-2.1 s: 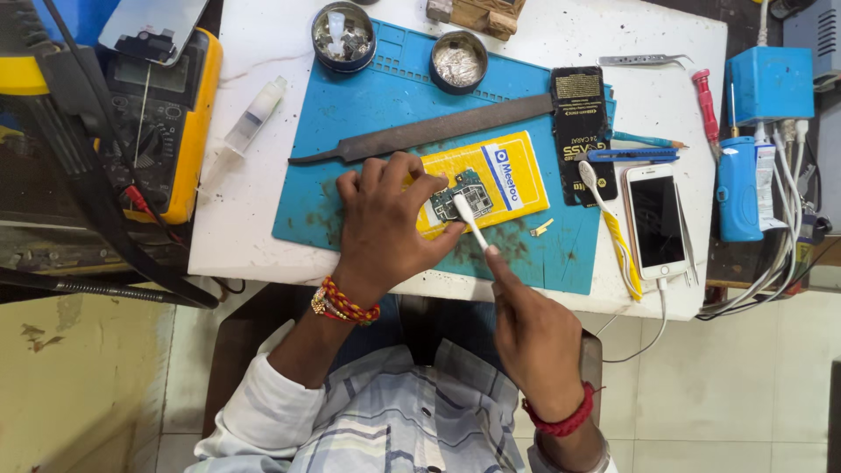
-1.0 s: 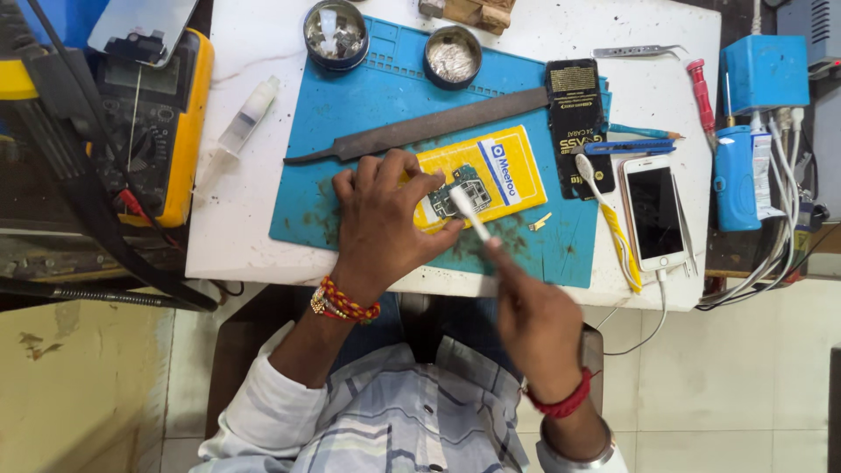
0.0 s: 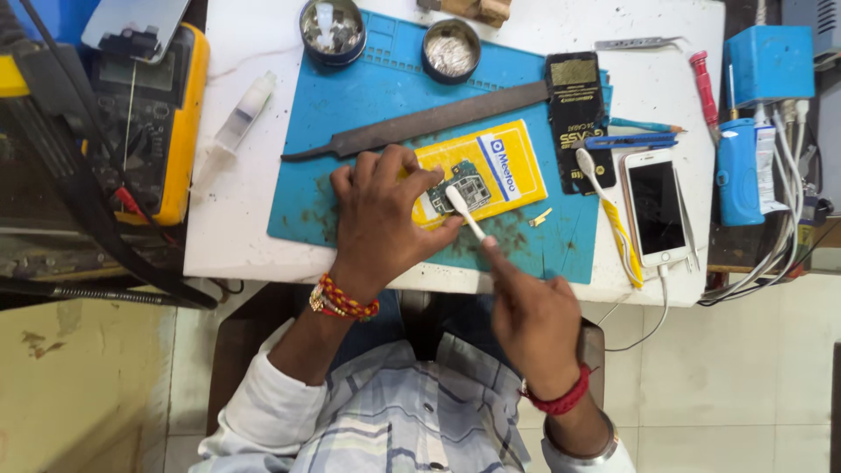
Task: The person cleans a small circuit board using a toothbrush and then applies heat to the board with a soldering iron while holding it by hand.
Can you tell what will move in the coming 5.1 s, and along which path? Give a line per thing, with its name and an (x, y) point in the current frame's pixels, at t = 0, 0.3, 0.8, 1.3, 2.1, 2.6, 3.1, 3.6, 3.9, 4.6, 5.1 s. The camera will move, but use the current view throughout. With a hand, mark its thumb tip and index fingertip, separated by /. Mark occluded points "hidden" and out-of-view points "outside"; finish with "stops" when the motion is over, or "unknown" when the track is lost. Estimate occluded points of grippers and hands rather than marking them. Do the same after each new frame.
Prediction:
right hand: (501, 287)/(488, 243) (511, 272)/(500, 233) (507, 274)/(494, 235) (504, 281)/(494, 241) (503, 278)/(485, 235) (500, 286)/(483, 242) (502, 292)/(484, 250) (497, 283)/(477, 241) (500, 282)/(476, 242) (512, 273)/(495, 239) (506, 279)/(493, 240)

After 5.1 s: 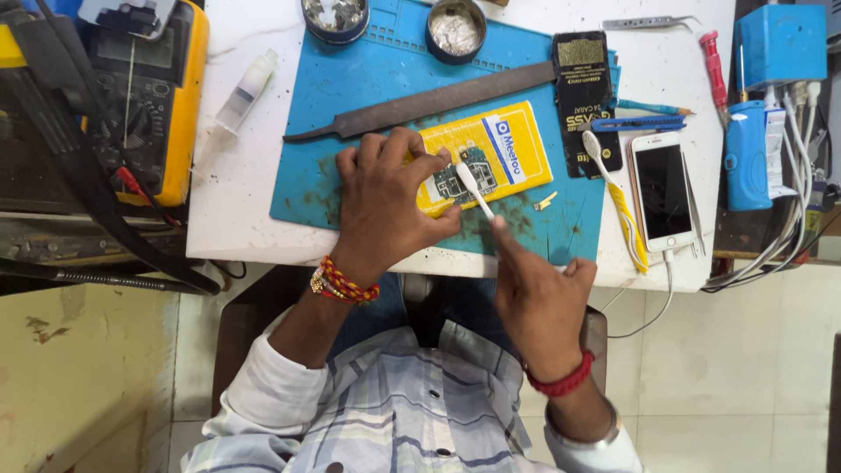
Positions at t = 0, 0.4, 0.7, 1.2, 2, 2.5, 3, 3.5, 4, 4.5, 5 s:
white and red toothbrush: (497, 223) (495, 219) (491, 214) (495, 231) (501, 238) (506, 233) (503, 215) (505, 220) (514, 241) (520, 241) (514, 228)
right hand: (509, 261)/(497, 220) (507, 258)/(494, 217) (501, 252)/(490, 215) (504, 268)/(494, 229) (509, 277)/(500, 235) (512, 270)/(503, 230) (513, 254)/(503, 217) (515, 260)/(505, 220) (521, 273)/(513, 236) (528, 277)/(519, 240) (523, 265)/(516, 229)

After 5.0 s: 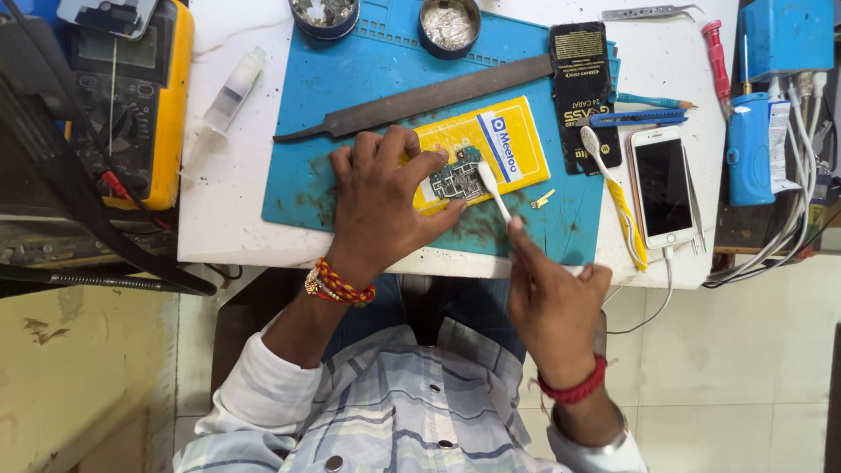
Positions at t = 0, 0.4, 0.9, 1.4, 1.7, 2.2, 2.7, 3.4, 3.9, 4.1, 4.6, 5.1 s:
white and red toothbrush: (513, 223) (501, 227) (491, 218) (492, 233) (488, 213) (493, 230) (494, 240) (492, 248) (498, 225) (491, 237) (498, 240) (498, 218)
right hand: (521, 261)/(515, 225) (509, 263)/(504, 230) (504, 254)/(495, 222) (506, 265)/(497, 234) (505, 255)/(491, 221) (508, 264)/(497, 231) (503, 277)/(495, 239) (501, 279)/(491, 241) (513, 261)/(501, 229) (504, 268)/(494, 237) (512, 272)/(503, 240) (509, 255)/(501, 223)

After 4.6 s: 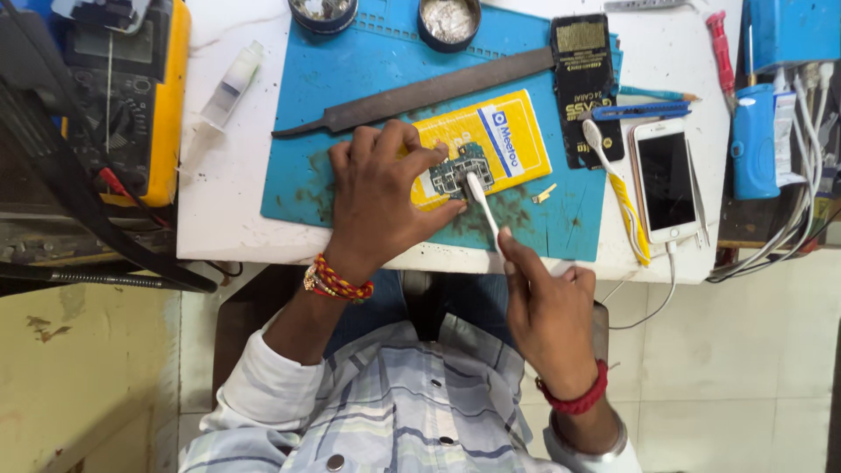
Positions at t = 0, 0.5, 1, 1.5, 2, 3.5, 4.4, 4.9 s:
white and red toothbrush: (498, 234) (497, 212) (488, 215) (494, 241) (497, 223) (565, 86) (652, 111) (599, 27)
small green circuit board: (461, 171) (463, 171) (462, 171) (461, 172) (464, 171) (445, 163) (443, 171) (439, 168)
left hand: (459, 212)/(448, 155) (460, 211)/(447, 158) (461, 210)/(448, 154) (457, 212)/(446, 157) (461, 209)/(446, 157) (453, 188)/(423, 136) (449, 200)/(429, 146) (444, 197)/(426, 144)
right hand: (511, 265)/(502, 234) (509, 249)/(500, 216) (500, 252)/(490, 217) (500, 272)/(492, 237) (509, 260)/(501, 228) (563, 116)/(575, 87) (665, 130)/(661, 105) (669, 60)/(680, 31)

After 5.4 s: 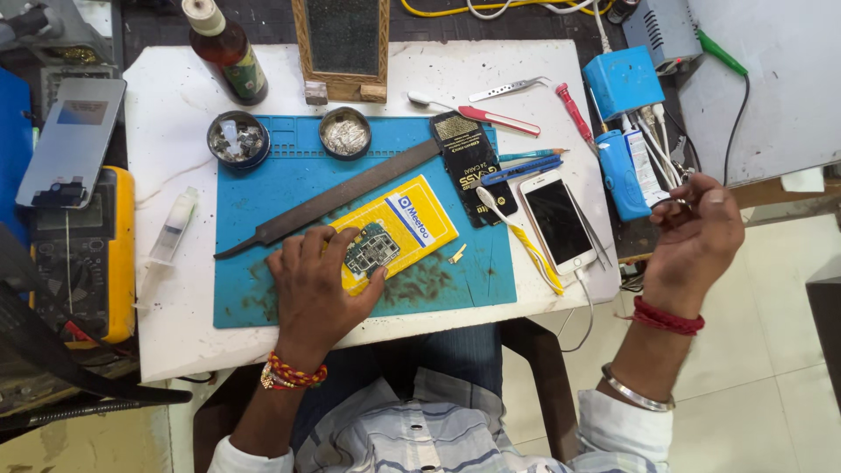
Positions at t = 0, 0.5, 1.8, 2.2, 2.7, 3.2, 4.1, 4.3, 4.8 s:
green-handled soldering iron: (711, 47) (711, 47) (625, 194) (496, 246) (474, 266) (467, 267) stops
left hand: (379, 273)/(355, 234) (379, 276)/(353, 236) (384, 271)/(360, 229) (395, 209)/(382, 183) (379, 276)/(400, 238) stops
right hand: (719, 195)/(695, 182) (767, 92)/(723, 96) (652, 223)/(641, 223) (521, 266)/(519, 252) (502, 271)/(512, 275) (493, 272)/(506, 278) stops

